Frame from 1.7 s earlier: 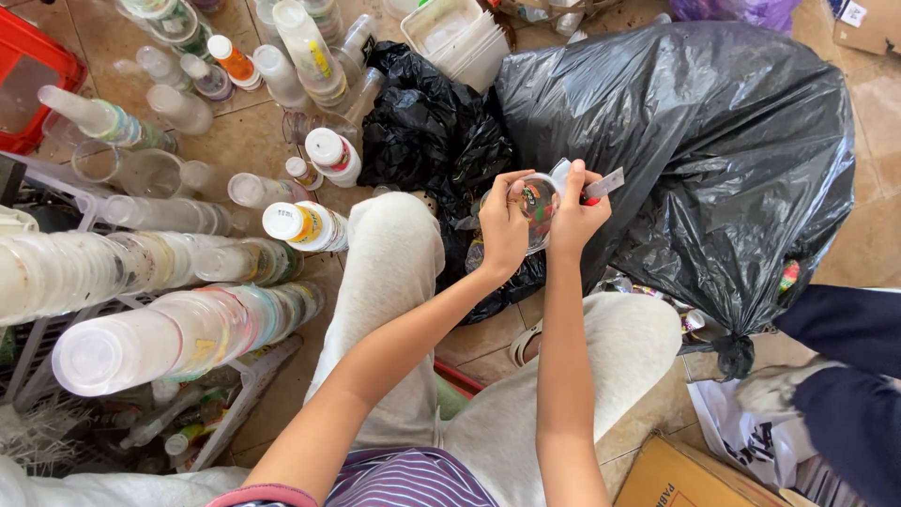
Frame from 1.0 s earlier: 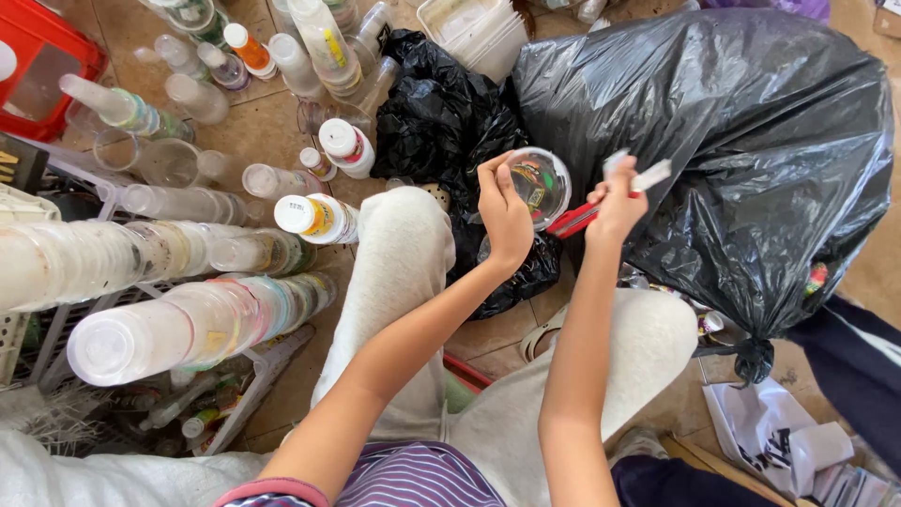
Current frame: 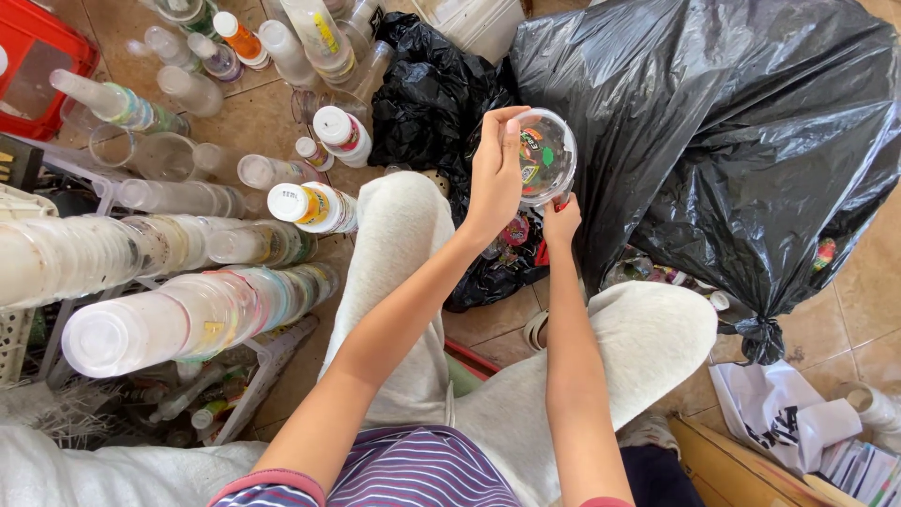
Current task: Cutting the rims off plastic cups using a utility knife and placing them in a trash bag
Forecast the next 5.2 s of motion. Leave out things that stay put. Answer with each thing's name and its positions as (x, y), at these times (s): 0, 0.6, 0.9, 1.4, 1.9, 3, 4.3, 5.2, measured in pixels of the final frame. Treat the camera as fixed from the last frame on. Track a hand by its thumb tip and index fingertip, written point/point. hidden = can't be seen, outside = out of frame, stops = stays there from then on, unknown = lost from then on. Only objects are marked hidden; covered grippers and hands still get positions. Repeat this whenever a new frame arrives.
clear plastic cup with colorful Es Teh label: (538, 155) (540, 161) (557, 185) (558, 171) (563, 174) (545, 208) (573, 202) (584, 189)
red utility knife: (549, 232) (597, 251) (643, 269) (665, 291) (662, 292) (612, 249) (603, 239) (610, 242)
left hand: (510, 124)/(526, 113) (526, 128)/(537, 122) (563, 158)/(574, 149) (615, 199)/(622, 198) (618, 200)/(622, 208) (587, 182)/(588, 184) (529, 141)/(594, 154) (605, 215)/(566, 185)
right hand: (548, 197)/(556, 200) (612, 179)/(596, 157) (592, 217)/(611, 189) (590, 231)/(620, 213) (586, 229)/(618, 219) (578, 228)/(594, 222) (592, 204)/(593, 201) (649, 205)/(647, 189)

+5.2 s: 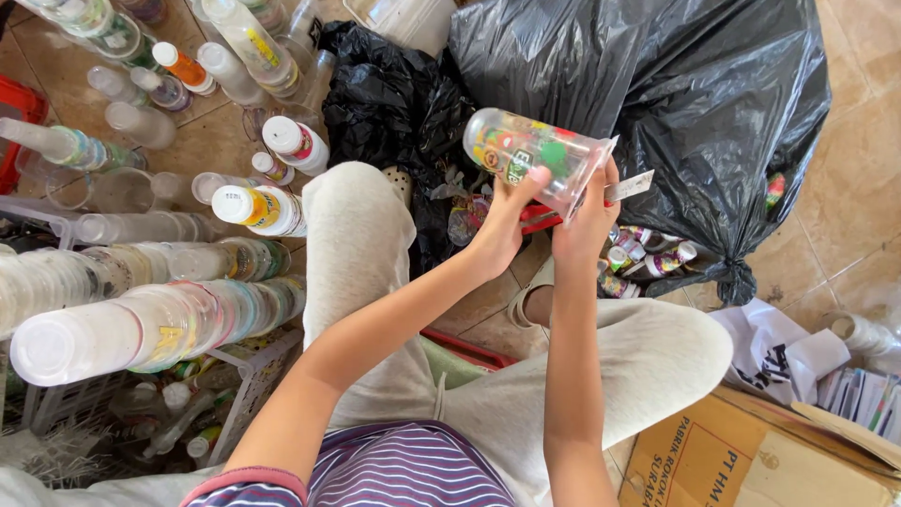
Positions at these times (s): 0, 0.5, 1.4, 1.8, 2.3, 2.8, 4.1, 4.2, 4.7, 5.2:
clear plastic cup with colorful Es Teh label: (535, 158) (506, 128) (508, 150) (532, 150) (541, 145) (547, 169) (517, 142) (515, 139) (522, 164) (521, 146)
red utility knife: (570, 207) (566, 212) (576, 202) (575, 219) hidden hidden (537, 242) (532, 241) (542, 239) (552, 225)
left hand: (554, 176)/(520, 158) (565, 179)/(481, 109) (553, 192)/(497, 141) (560, 200)/(528, 138) (561, 196)/(540, 130) (562, 209)/(540, 148) (535, 189)/(518, 132) (535, 189)/(518, 130) (532, 200)/(520, 142) (541, 189)/(524, 131)
right hand: (600, 164)/(597, 150) (614, 213)/(612, 160) (603, 190)/(588, 160) (609, 195)/(592, 162) (611, 206)/(601, 175) (614, 199)/(609, 168) (584, 193)/(562, 167) (583, 193)/(560, 168) (583, 184)/(568, 168) (604, 184)/(600, 170)

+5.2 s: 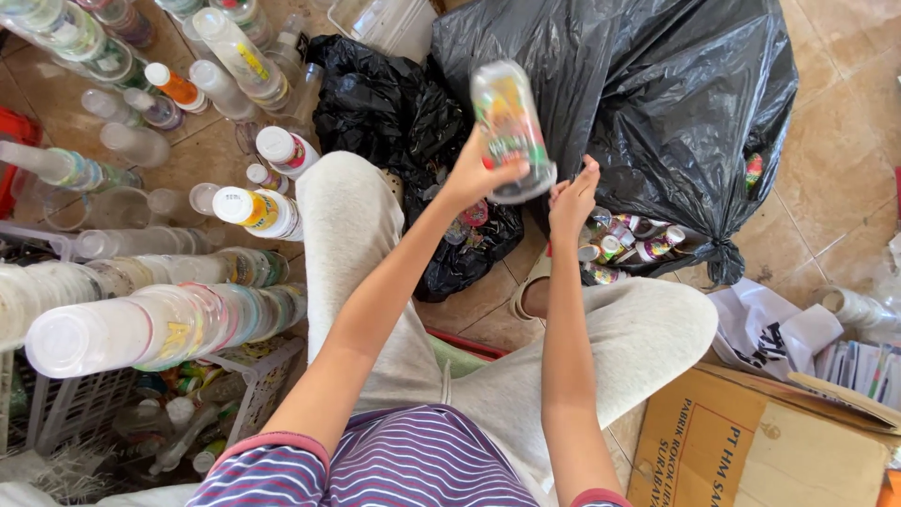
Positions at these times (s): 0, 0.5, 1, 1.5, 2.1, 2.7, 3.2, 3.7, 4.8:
clear plastic cup with colorful Es Teh label: (510, 131) (490, 133) (502, 111) (373, 141) (333, 151) (290, 152) (313, 136) (315, 138) hidden
red utility knife: (545, 207) (554, 189) (575, 166) (515, 141) (487, 137) (400, 162) (402, 176) (383, 154) outside
left hand: (532, 171)/(511, 117) (490, 110)/(497, 126) (501, 106)/(477, 115) (372, 148)/(372, 139) (321, 167)/(360, 138) (287, 185)/(309, 156) (306, 177)/(299, 151) (313, 197)/(277, 152) (271, 211)/(250, 203)
right hand: (591, 164)/(586, 153) (543, 162)/(548, 141) (552, 131)/(556, 136) (508, 85)/(500, 91) (450, 89)/(453, 84) (361, 177)/(359, 154) (364, 194)/(364, 160) (344, 133)/(348, 113) outside

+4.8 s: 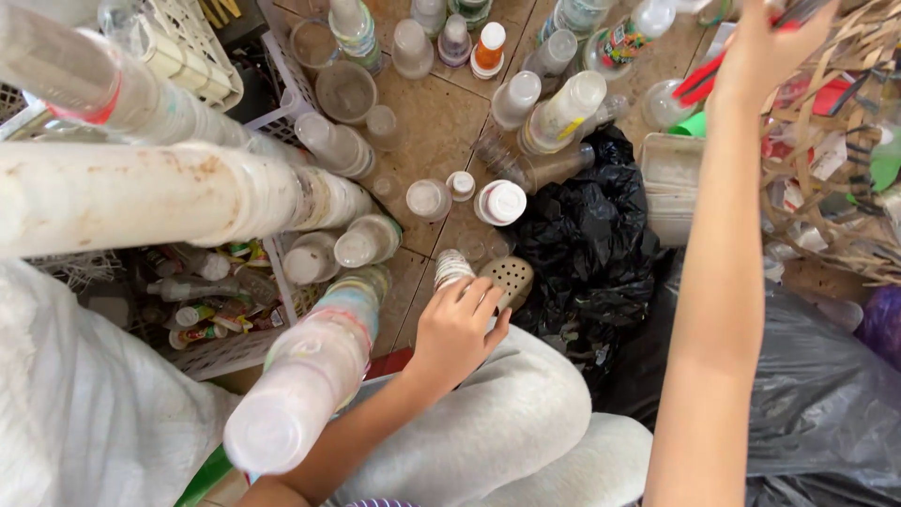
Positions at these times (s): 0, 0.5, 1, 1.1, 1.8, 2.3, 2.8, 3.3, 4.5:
red utility knife: (732, 59) (693, 53) (656, 48) (677, 99) outside outside outside outside outside
left hand: (502, 308)/(500, 289) (490, 322)/(487, 304) (491, 303)/(491, 291) (493, 308)/(493, 288) (506, 279)/(498, 254) outside outside/(563, 486) (557, 499)/(536, 476) outside/(571, 488)

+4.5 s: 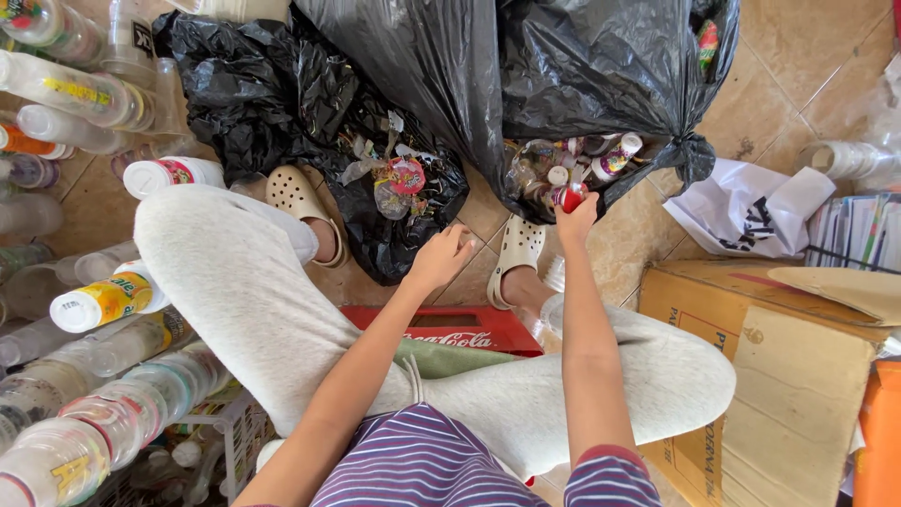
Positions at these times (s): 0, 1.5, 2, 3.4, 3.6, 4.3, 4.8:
red utility knife: (572, 194) (597, 200) (517, 220) (428, 169) (418, 197) (448, 212) (459, 215)
small red and white plastic cup: hidden (544, 164) (429, 167) (334, 153) (321, 159) (364, 179) (374, 197)
left hand: (473, 245)/(466, 233) (505, 150)/(520, 147) (449, 201)/(445, 137) (346, 178)/(315, 116) (324, 178)/(303, 123) (375, 186)/(365, 145) (377, 221)/(380, 171)
right hand: (559, 207)/(582, 197) (570, 196)/(584, 189) (470, 204)/(519, 211) (391, 188)/(400, 167) (404, 203)/(401, 174) (426, 219)/(433, 180) (432, 229)/(428, 194)

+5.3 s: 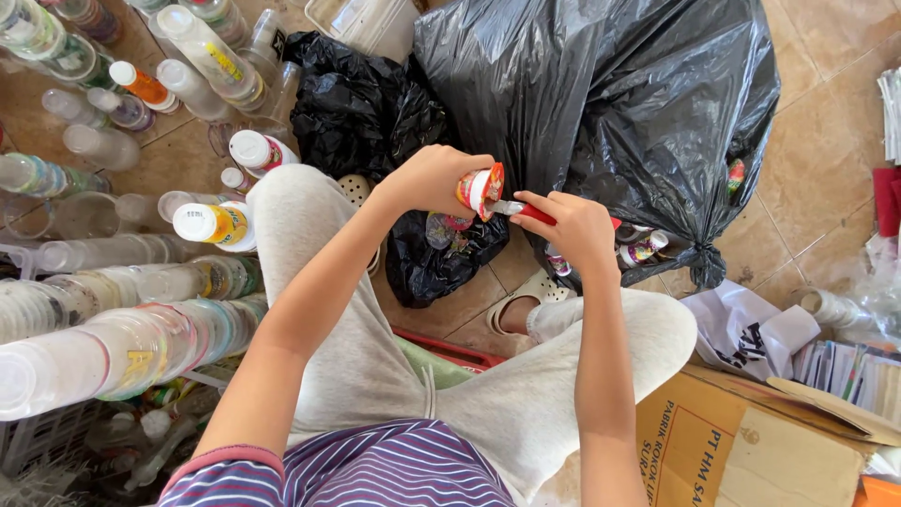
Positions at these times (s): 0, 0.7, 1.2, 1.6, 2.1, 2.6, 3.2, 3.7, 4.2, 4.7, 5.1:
red utility knife: (542, 215) (542, 213) (538, 219) (539, 215) (556, 217) (554, 215) (576, 190) (533, 189) (539, 190) (542, 169) (554, 176)
small red and white plastic cup: (474, 190) (467, 196) (456, 210) (447, 223) (451, 234) (456, 234) (488, 177) (486, 188) (497, 168) (484, 159) (485, 166)
left hand: (467, 217)/(497, 169) (468, 230)/(494, 183) (454, 244)/(463, 223) (452, 257)/(453, 245) (455, 267)/(454, 257) (461, 266)/(465, 260) (486, 204)/(497, 153) (491, 217)/(493, 160) (522, 200)/(508, 149) (484, 161)/(499, 135) (480, 158)/(498, 136)
right hand: (516, 220)/(520, 194) (512, 219)/(515, 193) (511, 226)/(510, 201) (510, 230)/(514, 203) (509, 238)/(516, 210) (511, 229)/(518, 202) (526, 190)/(544, 172) (495, 191)/(501, 187) (514, 162)/(513, 181) (505, 158)/(512, 172) (520, 159)/(531, 174)

